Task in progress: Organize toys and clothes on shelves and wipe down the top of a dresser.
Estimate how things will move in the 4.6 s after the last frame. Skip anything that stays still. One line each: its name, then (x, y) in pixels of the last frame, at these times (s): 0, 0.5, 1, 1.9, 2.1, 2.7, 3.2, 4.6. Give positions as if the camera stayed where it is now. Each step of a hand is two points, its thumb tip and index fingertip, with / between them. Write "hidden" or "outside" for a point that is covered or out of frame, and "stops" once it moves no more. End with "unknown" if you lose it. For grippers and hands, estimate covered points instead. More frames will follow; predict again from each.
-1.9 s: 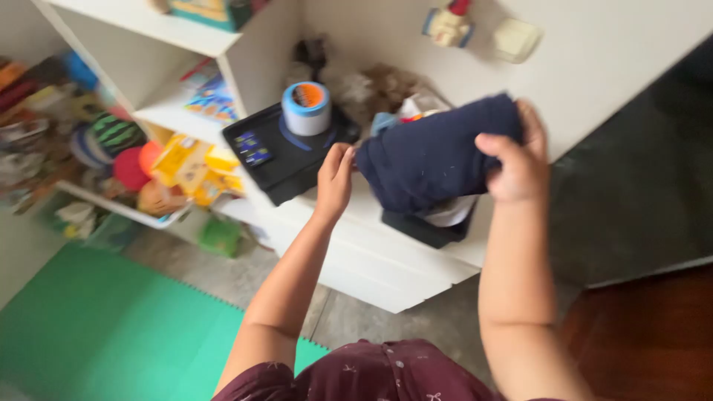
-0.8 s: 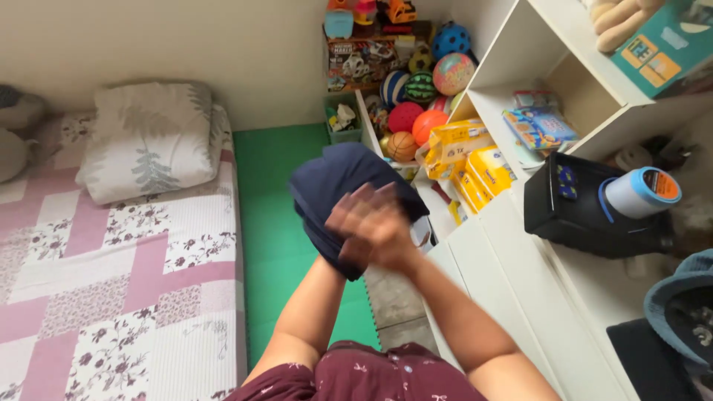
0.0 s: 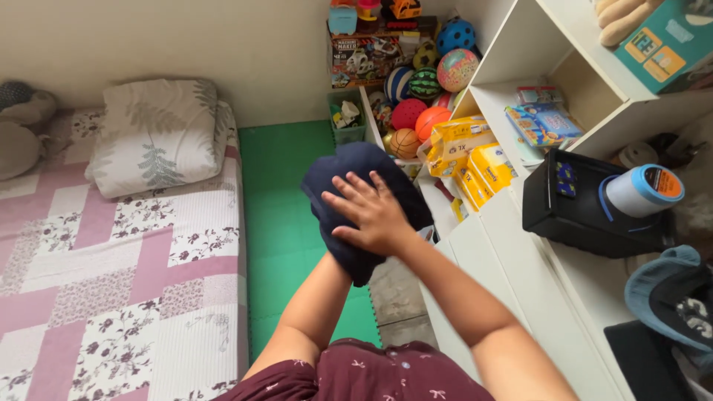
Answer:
navy blue cloth: (362, 203) (369, 213) (377, 200) (368, 231) (339, 218) (335, 213) (335, 223) (352, 239)
left hand: (334, 229)/(324, 192) (388, 180)/(397, 171) (377, 167)/(389, 162) (357, 175)/(365, 164) (250, 147)/(255, 139) (109, 152)/(120, 146) (96, 162)/(98, 156) (310, 190)/(310, 193)
right hand: (340, 227)/(332, 191) (396, 186)/(415, 159) (417, 192)/(416, 188) (399, 160)/(392, 165) (463, 138)/(462, 143) (556, 129)/(546, 133) (565, 130)/(557, 131) (386, 161)/(392, 158)

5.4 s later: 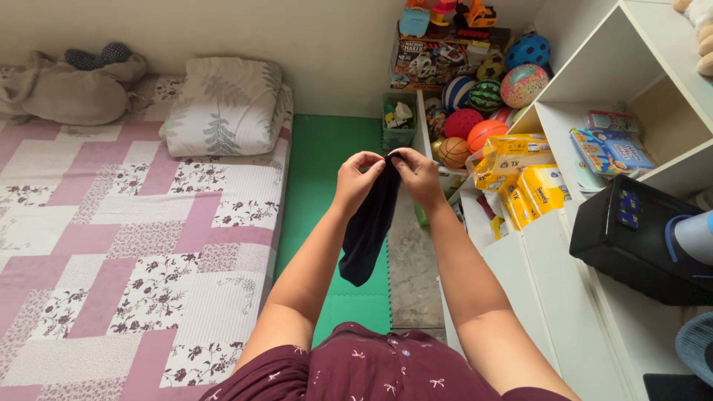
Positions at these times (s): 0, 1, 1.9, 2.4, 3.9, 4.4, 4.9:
navy blue cloth: (371, 223) (407, 206) (427, 197) (398, 214) (411, 202) (396, 183) (371, 208)
left hand: (382, 161)/(385, 162) (384, 222)/(391, 218) (362, 233)/(365, 228) (333, 177)/(324, 185) (338, 212)/(333, 208) (288, 146)/(284, 148) (392, 137)/(393, 143)
right hand: (395, 158)/(391, 153) (467, 125)/(465, 122) (516, 131)/(514, 130) (520, 135)/(519, 134) (535, 141)/(532, 139) (527, 138)/(525, 135) (399, 136)/(400, 133)

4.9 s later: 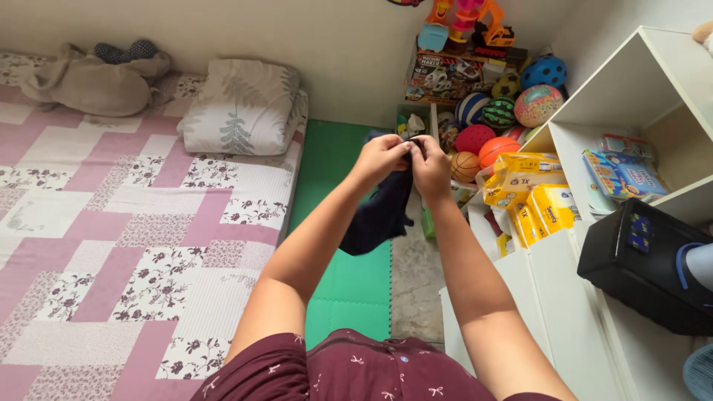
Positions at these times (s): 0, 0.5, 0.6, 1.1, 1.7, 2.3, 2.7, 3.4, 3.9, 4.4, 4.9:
navy blue cloth: (381, 212) (398, 205) (391, 202) (395, 191) (375, 241) (377, 185) (372, 206) (368, 193) (368, 211) (336, 201) (367, 203)
left hand: (406, 143)/(406, 149) (373, 186)/(374, 168) (363, 168)/(361, 151) (367, 181)/(371, 172) (312, 146)/(355, 163) (338, 152)/(343, 154) (350, 180)/(353, 167) (360, 163)/(359, 151) (341, 183)/(343, 177) (325, 174)/(356, 169) (324, 172)/(371, 166)
right hand: (413, 141)/(414, 139) (429, 143)/(424, 136) (434, 143)/(430, 135) (461, 167)/(460, 155) (402, 195)/(382, 197) (429, 163)/(419, 157) (404, 184)/(410, 159) (408, 185)/(413, 151) (372, 180)/(367, 177) (340, 181)/(332, 174) (378, 174)/(399, 142)

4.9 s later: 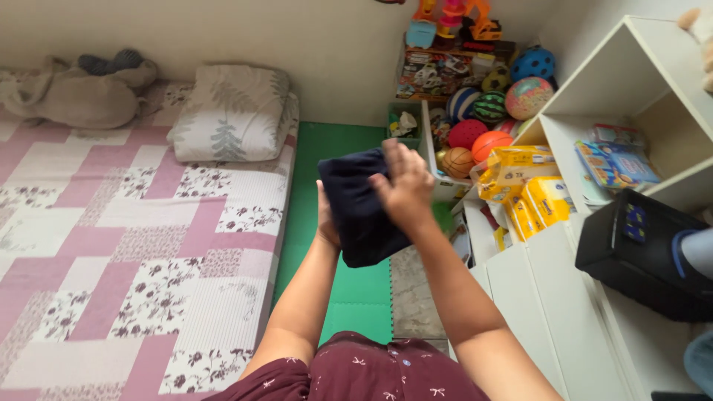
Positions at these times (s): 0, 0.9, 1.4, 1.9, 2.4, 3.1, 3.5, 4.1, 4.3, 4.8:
navy blue cloth: (363, 207) (454, 248) (493, 246) (485, 203) (530, 133) (579, 146) (565, 122) (592, 127) stops
blue cap with number 23: (701, 359) (701, 359) (701, 359) (701, 359) (701, 359) (701, 359) (701, 359) (701, 359) (701, 359) (606, 299)
left hand: (318, 179)/(366, 170) (420, 202)/(447, 222) (455, 214)/(469, 226) (460, 193)/(474, 199) (498, 131)/(512, 134) (601, 137)/(598, 130) (574, 144)/(589, 132) (600, 258)/(627, 245) (631, 332)/(660, 319) (595, 291)/(609, 287)
right hand: (372, 177)/(392, 143) (475, 244)/(462, 241) (507, 231)/(520, 212) (507, 213)/(497, 203) (554, 167)/(563, 154) (552, 162)/(583, 171) (529, 151)/(557, 158) (653, 375)/outside outside (637, 345)/(661, 334)

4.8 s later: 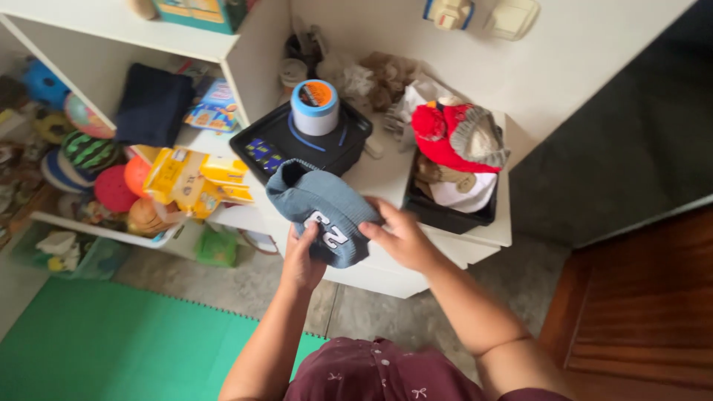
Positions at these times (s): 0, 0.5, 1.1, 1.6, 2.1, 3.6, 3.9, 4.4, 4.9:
blue cap with number 23: (322, 217) (261, 256) (311, 284) (345, 316) (411, 292) (412, 301) (399, 311) (377, 329) (377, 323)
red knit hat with pom-poms: (459, 137) (459, 137) (459, 137) (413, 131) (381, 275) (405, 311) (447, 306) (423, 167) (471, 191)
open black plastic bin: (451, 198) (456, 187) (488, 188) stops
tan knit hat: (443, 175) (443, 175) (443, 175) (443, 175) (443, 175) (371, 190) (397, 186) hidden hidden
left hand: (311, 226)/(315, 203) (230, 265)/(231, 245) (290, 303)/(281, 283) (330, 351)/(316, 328) (342, 344)/(321, 303) (354, 360)/(328, 334) (355, 358)/(328, 322) (354, 368)/(343, 337) (356, 357)/(347, 329)
right hand: (361, 228)/(358, 203) (503, 162)/(503, 160) (447, 191)/(420, 133) (427, 105)/(419, 95) (314, 220)/(299, 213) (381, 225)/(343, 217) (398, 266)/(371, 260) (365, 122)/(337, 140) (375, 233)/(317, 191)

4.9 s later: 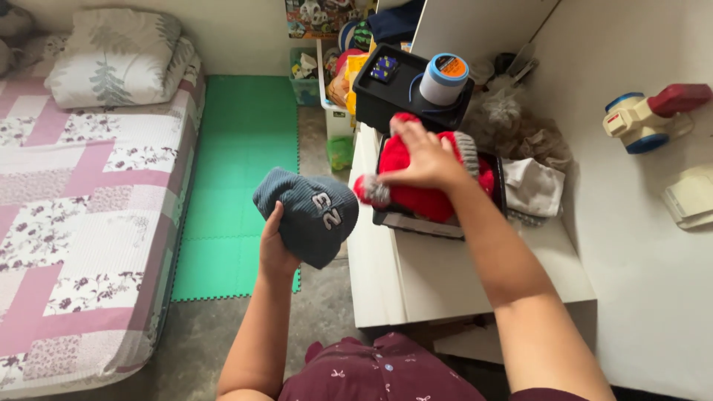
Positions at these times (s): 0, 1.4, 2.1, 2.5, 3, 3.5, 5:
blue cap with number 23: (309, 214) (343, 166) (427, 165) (429, 181) (420, 181) stops
red knit hat with pom-poms: (426, 173) (446, 201) stops
fluffy beige and white bundle: (515, 123) (515, 123) (515, 123) (515, 123) (515, 123) (519, 119) (463, 177)
left hand: (278, 204)/(298, 194) (285, 146)/(316, 136) (382, 129)/(403, 132) (413, 165)/(410, 123) (429, 211)/(419, 161) (432, 212)/(418, 163) (405, 198)/(404, 153)
right hand: (381, 183)/(394, 120) (404, 165)/(408, 113) (493, 147)/(471, 131) (446, 167)/(446, 149) (503, 136)/(521, 120) (527, 131)/(542, 111) (498, 171)/(514, 143)

